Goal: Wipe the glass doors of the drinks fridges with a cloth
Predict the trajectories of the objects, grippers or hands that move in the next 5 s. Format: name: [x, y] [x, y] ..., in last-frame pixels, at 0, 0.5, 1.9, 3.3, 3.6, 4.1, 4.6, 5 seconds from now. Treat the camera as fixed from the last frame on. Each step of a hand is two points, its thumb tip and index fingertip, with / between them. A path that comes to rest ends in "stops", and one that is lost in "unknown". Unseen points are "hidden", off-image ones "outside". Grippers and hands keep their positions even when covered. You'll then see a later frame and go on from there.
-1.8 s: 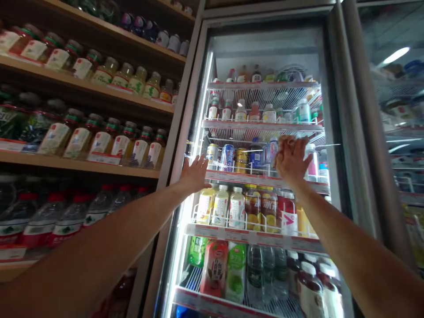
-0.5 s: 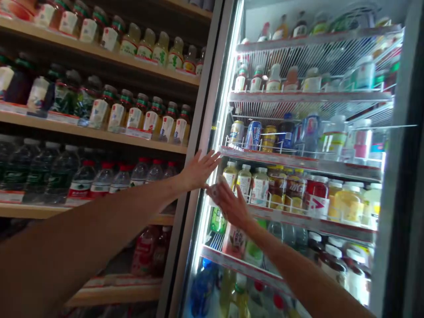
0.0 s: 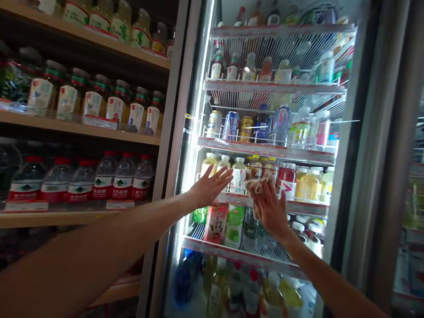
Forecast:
beige patterned cloth: [258, 187] [276, 228] [255, 189] [334, 172] [315, 161] [303, 140] [258, 160] [272, 153]
left hand: [217, 206]/[232, 179] [233, 217]/[253, 202] [206, 212]/[222, 192] [225, 196]/[235, 167] [225, 192]/[235, 164] unknown
right hand: [252, 207]/[249, 196] [277, 232]/[273, 221] [250, 210]/[247, 199] [310, 185]/[315, 170] [299, 176]/[301, 162] [287, 157]/[292, 142] [263, 169]/[258, 157] [268, 164]/[265, 153]

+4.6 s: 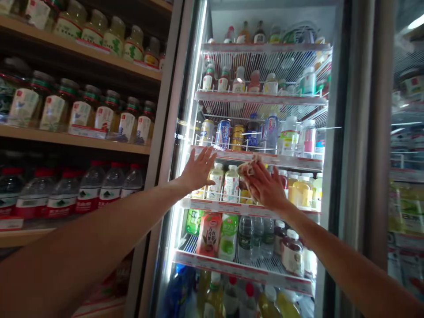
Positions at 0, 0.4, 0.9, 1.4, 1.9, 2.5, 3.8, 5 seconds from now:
beige patterned cloth: [250, 169] [263, 162] [257, 152] [235, 171] [237, 157] [219, 151] [246, 170] [227, 210]
left hand: [214, 182]/[216, 154] [215, 182]/[221, 155] [201, 190]/[207, 165] [235, 207]/[236, 181] [234, 177]/[241, 163] [219, 172]/[230, 156] [239, 191]/[251, 182] [211, 216]/[222, 216]
right hand: [255, 178]/[249, 166] [260, 173]/[256, 162] [247, 172]/[246, 160] [231, 189]/[227, 179] [271, 184]/[268, 170] [272, 184]/[269, 171] [257, 184]/[254, 167] unknown

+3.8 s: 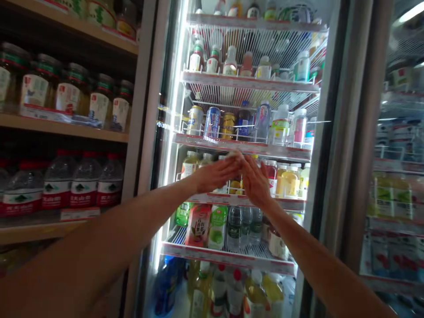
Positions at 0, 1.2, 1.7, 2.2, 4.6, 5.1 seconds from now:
beige patterned cloth: [235, 160] [214, 202] [207, 185] outside outside hidden
black smartphone: hidden hidden hidden [203, 290] [55, 271] [55, 271]
left hand: [227, 182]/[239, 172] [196, 208]/[209, 208] [201, 195]/[207, 196] [146, 264]/[154, 266] outside [186, 225]/[184, 199]

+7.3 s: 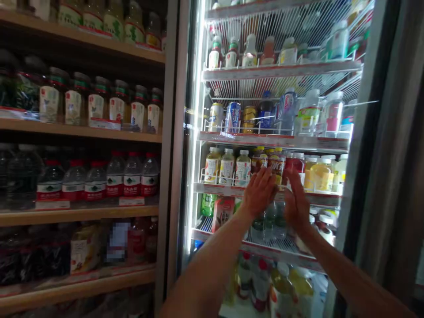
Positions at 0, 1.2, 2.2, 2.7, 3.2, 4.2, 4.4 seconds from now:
beige patterned cloth: [266, 177] [195, 170] [241, 199] [238, 194] [296, 191] [283, 199] [262, 211]
left hand: [272, 189]/[272, 174] [207, 183]/[207, 170] [233, 196]/[234, 192] [238, 204]/[244, 202] [227, 198]/[219, 180] [227, 226]/[230, 210] [223, 228]/[228, 213]
right hand: [285, 190]/[292, 170] [280, 194]/[281, 176] [239, 192]/[242, 185] unknown

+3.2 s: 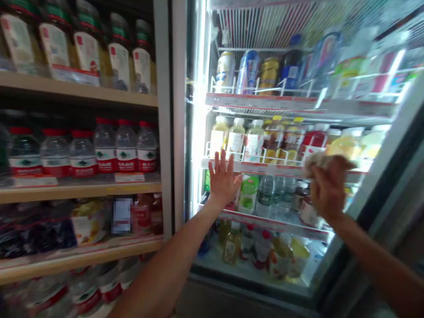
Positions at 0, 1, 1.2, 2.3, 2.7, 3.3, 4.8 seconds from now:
beige patterned cloth: [326, 165] [306, 175] [281, 187] [203, 191] [202, 200] [266, 155] [380, 225]
left hand: [241, 174]/[233, 153] [239, 202]/[242, 186] [234, 204]/[240, 189] [183, 205]/[188, 189] [179, 204]/[185, 187] [215, 195]/[222, 178] [260, 220]/[264, 201]
right hand: [301, 188]/[301, 179] [298, 200]/[288, 185] [282, 199]/[273, 183] [207, 197]/[191, 187] [205, 201]/[189, 195] [254, 181]/[251, 166] [332, 228]/[352, 216]

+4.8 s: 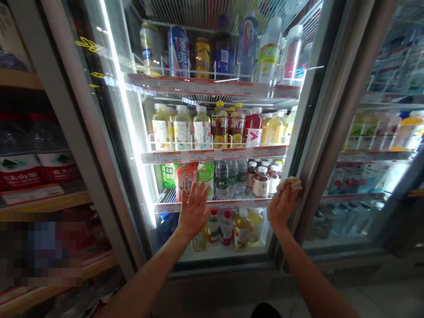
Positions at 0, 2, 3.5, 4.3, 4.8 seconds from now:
beige patterned cloth: [290, 185] [262, 128] [213, 129] [149, 108] [139, 87]
left hand: [209, 206]/[209, 187] [196, 163]/[188, 143] [190, 162]/[188, 144] [142, 113]/[134, 89] [167, 105]/[161, 82]
right hand: [264, 196]/[275, 183] [251, 134]/[253, 124] [219, 136]/[211, 117] [215, 117]/[207, 108] [233, 132]/[230, 113]

